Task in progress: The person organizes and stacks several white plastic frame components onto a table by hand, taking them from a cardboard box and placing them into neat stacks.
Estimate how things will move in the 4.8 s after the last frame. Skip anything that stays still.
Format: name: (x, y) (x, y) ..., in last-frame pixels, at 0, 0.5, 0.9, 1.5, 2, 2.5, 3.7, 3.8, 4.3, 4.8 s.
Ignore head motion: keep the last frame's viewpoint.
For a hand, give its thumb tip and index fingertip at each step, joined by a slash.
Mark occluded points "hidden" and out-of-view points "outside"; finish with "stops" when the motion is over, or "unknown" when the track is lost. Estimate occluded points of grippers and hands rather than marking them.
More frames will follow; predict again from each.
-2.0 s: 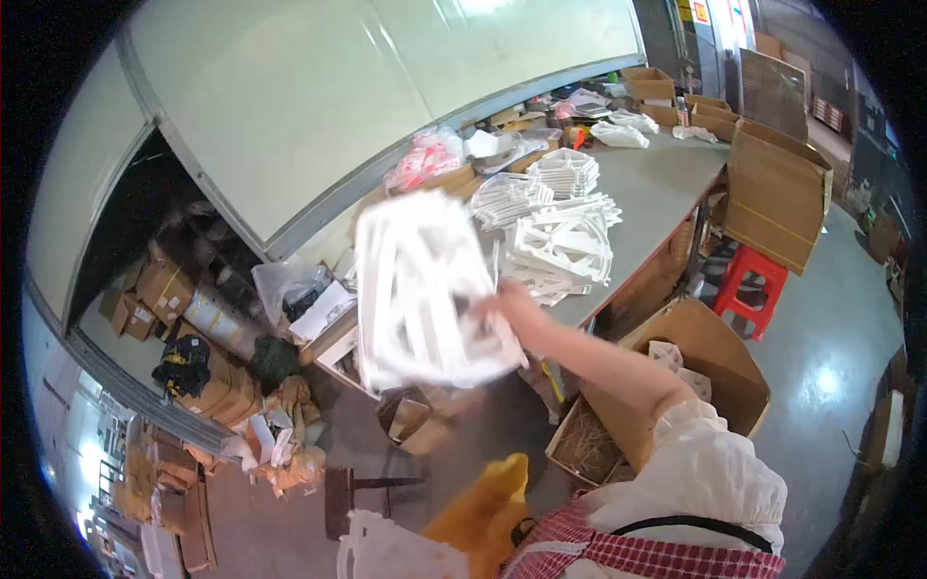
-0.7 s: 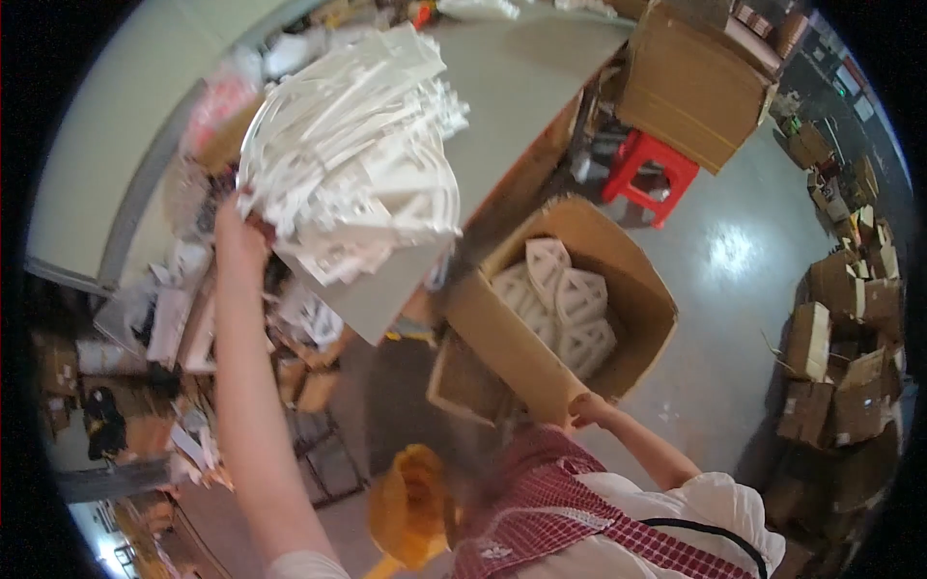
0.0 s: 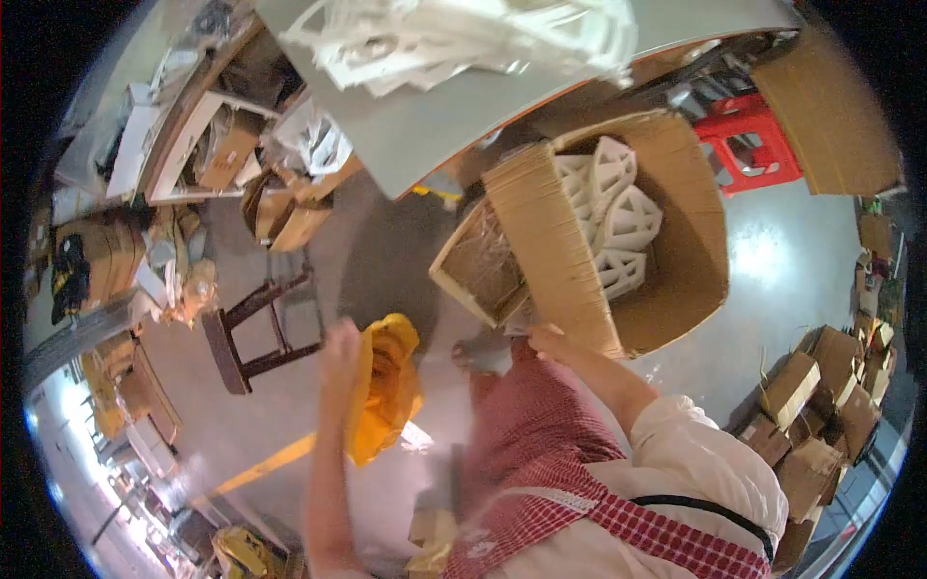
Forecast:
yellow woven sack: (382, 388) (373, 385) (327, 358) (366, 279) stops
loose stack of white plastic frames: hidden hidden hidden (555, 416) (733, 427) (840, 316) hidden hidden outside outside
left hand: (354, 331)/(349, 328) (399, 441)/(406, 435) (281, 420)/(284, 397) (468, 464)/(463, 455) (712, 451)/(718, 436) (886, 357)/(887, 334) unknown
right hand: (534, 353)/(527, 341) (505, 323)/(511, 308) (536, 334)/(535, 323) (603, 419)/(590, 402) (754, 460)/(750, 436) (825, 372)/(818, 347) (839, 92)/(821, 63) (824, 65)/(805, 38) unknown

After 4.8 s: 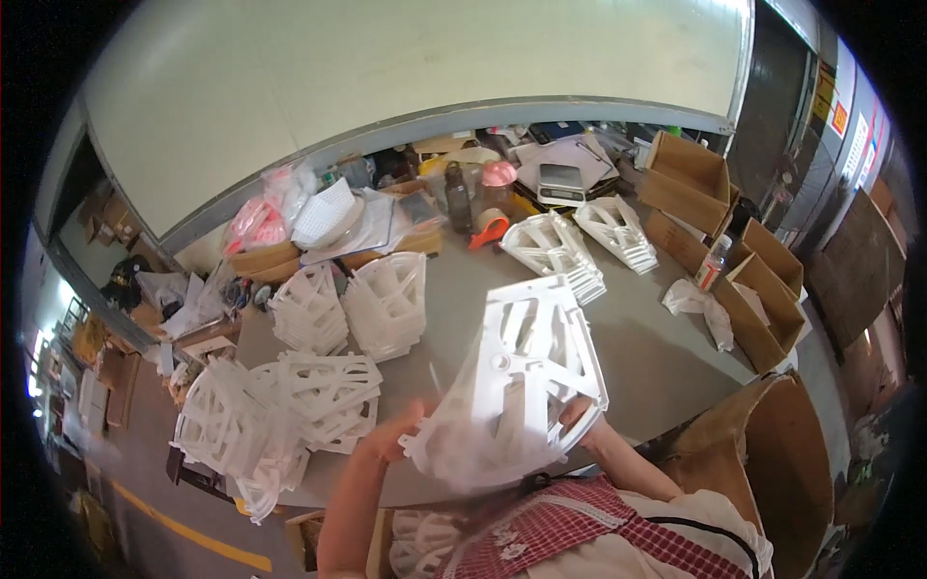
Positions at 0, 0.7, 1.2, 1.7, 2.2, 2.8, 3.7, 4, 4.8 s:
loose stack of white plastic frames: (514, 384) (495, 393) (489, 350) (504, 347) (491, 366) (492, 376) stops
thin white tie strip: hidden hidden hidden hidden hidden hidden (324, 395) (309, 469) (301, 546)
left hand: (426, 417)/(448, 411) (475, 422)/(475, 392) (463, 415)/(452, 352) (450, 365)/(465, 339) (437, 378)/(441, 361) (446, 364)/(444, 366) (322, 379)/(326, 370) (361, 462)/(367, 462) (301, 554)/(299, 553)
right hand: (570, 383)/(546, 379) (547, 395)/(533, 349) (560, 373)/(555, 281) (559, 352)/(557, 316) (511, 357)/(491, 336) (467, 362)/(465, 355) (473, 366)/(476, 331) (477, 363)/(478, 329) (493, 354)/(484, 326)

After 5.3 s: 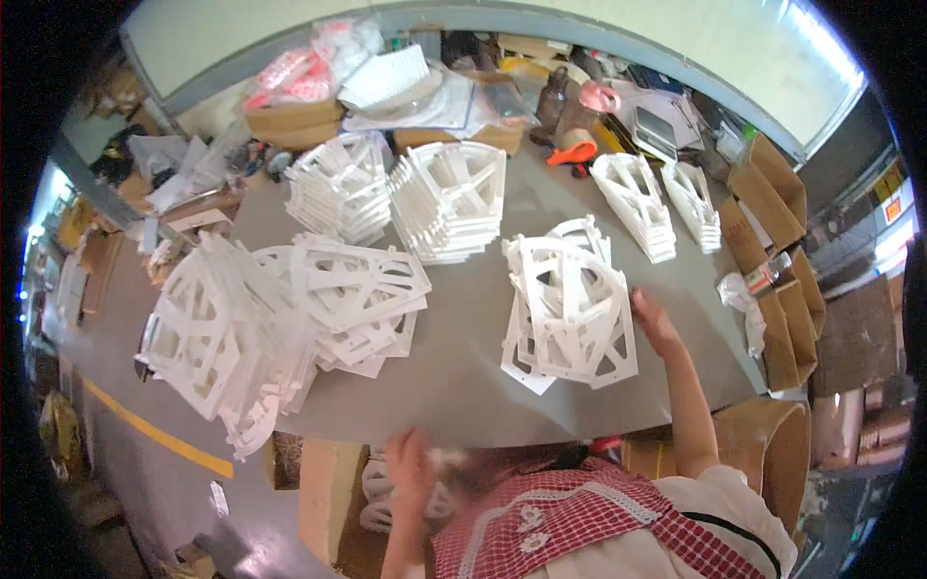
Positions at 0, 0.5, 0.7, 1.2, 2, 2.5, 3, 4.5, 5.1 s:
thick bundle of white plastic frames: (210, 326) (210, 326) (210, 326) (205, 317) (469, 306) (582, 331) (566, 334) stops
left hand: (421, 445)/(420, 425) (388, 378)/(363, 357) (182, 390)/(177, 396) (174, 330)/(186, 345) (424, 443)/(367, 424) (529, 346)/(496, 334) (504, 345)/(491, 351) (509, 334)/(514, 311) (488, 369)/(464, 339)
right hand: (632, 296)/(626, 288) (610, 306)/(608, 290) (620, 281)/(626, 259) (616, 292)/(620, 266) (579, 330)/(534, 287) (633, 333)/(610, 302) (627, 346)/(607, 314) (622, 356)/(603, 321) (625, 359)/(604, 325)

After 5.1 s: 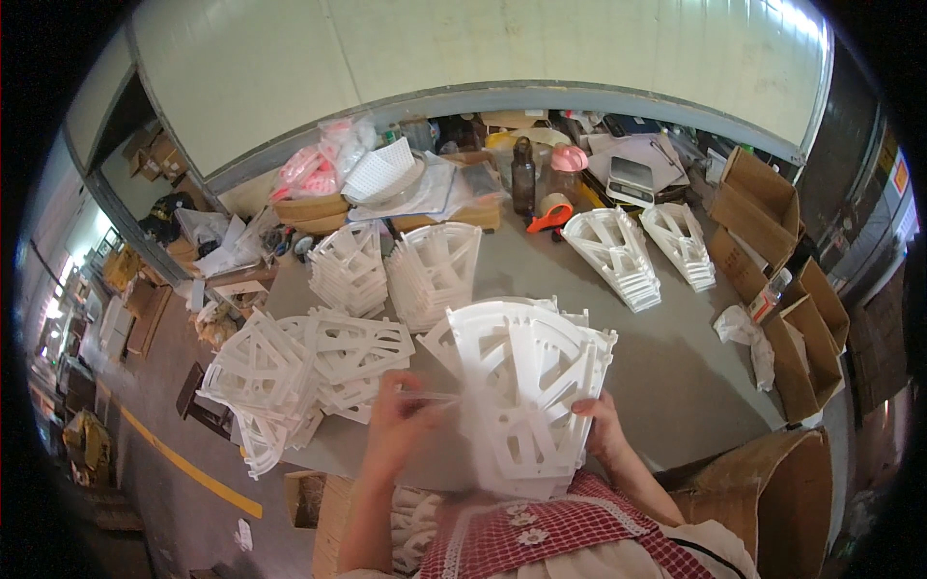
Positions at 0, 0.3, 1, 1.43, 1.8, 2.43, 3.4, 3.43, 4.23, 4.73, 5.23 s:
thick bundle of white plastic frames: (530, 394) (518, 399) (511, 399) (526, 396) (525, 393) (517, 399) (514, 395) (514, 394) (516, 398) (542, 364) (512, 363)
thin white tie strip: (427, 397) (408, 419) hidden hidden hidden (402, 439) hidden hidden (415, 387) (282, 470) (276, 498)
left hand: (432, 411)/(412, 386) (368, 436)/(351, 419) (362, 420)/(368, 408) (439, 400)/(442, 392) (424, 390)/(420, 387) (409, 405)/(403, 421) (422, 396)/(430, 393) (417, 395)/(425, 395) (433, 399)/(433, 393) (262, 465)/(264, 459) (247, 504)/(250, 503)
right hand: (579, 406)/(566, 376) (572, 409)/(557, 379) (569, 408)/(554, 377) (577, 411)/(559, 381) (575, 412)/(558, 379) (575, 422)/(558, 385) (569, 418)/(554, 378) (570, 419)/(555, 380) (572, 418)/(551, 383) (606, 386)/(579, 360) (576, 362)/(561, 347)

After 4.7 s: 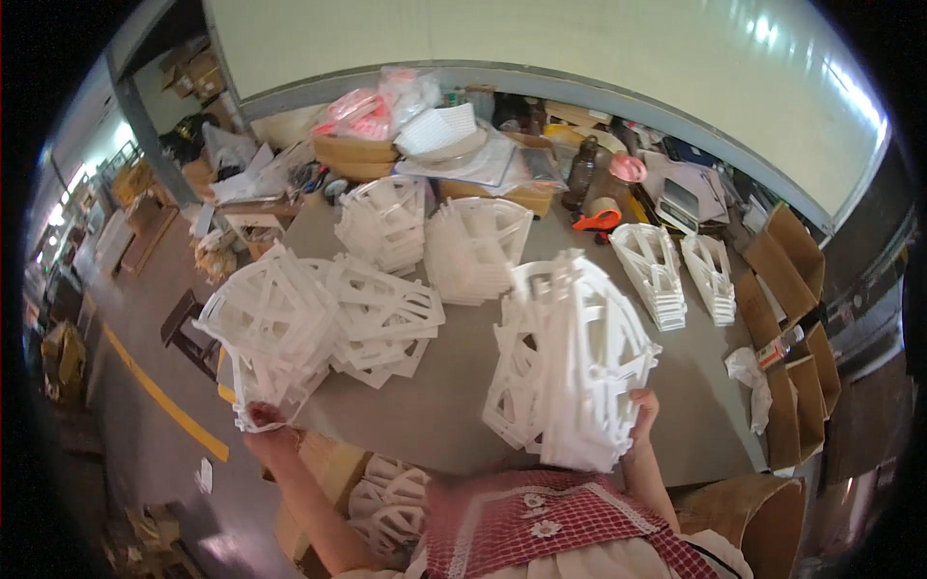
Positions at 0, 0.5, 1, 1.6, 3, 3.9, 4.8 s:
thick bundle of white plastic frames: (587, 362) (553, 355) (549, 354) (564, 362) stops
white fan-shaped plastic frame: hidden hidden hidden (554, 371) (420, 411) (438, 411) (456, 407)
white fan-shaped plastic frame: hidden hidden hidden hidden (627, 322) (674, 407) (674, 407)
thin white tie strip: (268, 424) (252, 451) hidden hidden hidden hidden hidden
left hand: (248, 415)/(252, 410) (220, 453)/(223, 452) (336, 458)/(339, 462) (455, 369)/(452, 354) (397, 412)/(373, 396) (418, 407)/(395, 387) (431, 413)/(420, 404)
right hand: (634, 396)/(610, 366) (606, 367)/(591, 349) (595, 369)/(605, 376) (628, 376)/(619, 368) (619, 342)/(637, 298) (603, 346)/(608, 353) (650, 369)/(653, 375)

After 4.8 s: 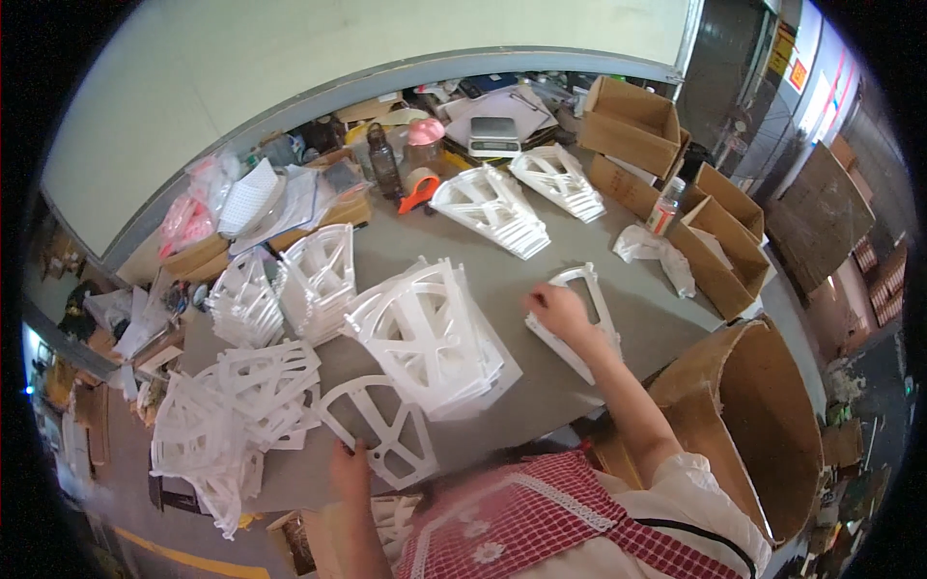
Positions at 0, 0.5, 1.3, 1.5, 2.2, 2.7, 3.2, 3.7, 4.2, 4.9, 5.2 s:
white fan-shaped plastic frame: (380, 427) (384, 426) (384, 451) (386, 454) (408, 438) (390, 453) (374, 454) stops
white fan-shaped plastic frame: hidden (406, 327) (367, 333) (365, 336) (368, 447) (377, 456) (368, 452) (367, 448) stops
white fan-shaped plastic frame: hidden hidden hidden hidden hidden hidden hidden (388, 263) (426, 327) (471, 339) (564, 309)
left hand: (360, 444)/(350, 440) (362, 452)/(336, 448) (369, 469)/(346, 469) (373, 485)/(358, 485) (388, 491)/(381, 497) (386, 498)/(379, 496) (371, 482)/(361, 494) (365, 482)/(355, 491) (363, 481)/(350, 486) stops
right hand: (528, 300)/(537, 303) (446, 298)/(447, 306) (379, 354)/(383, 339) (384, 356)/(388, 339) (362, 490)/(353, 470) (367, 488)/(359, 475) (365, 386)/(369, 367) (432, 265)/(444, 269) (463, 330)/(480, 331) (489, 303)/(493, 298) (588, 294)/(585, 293)

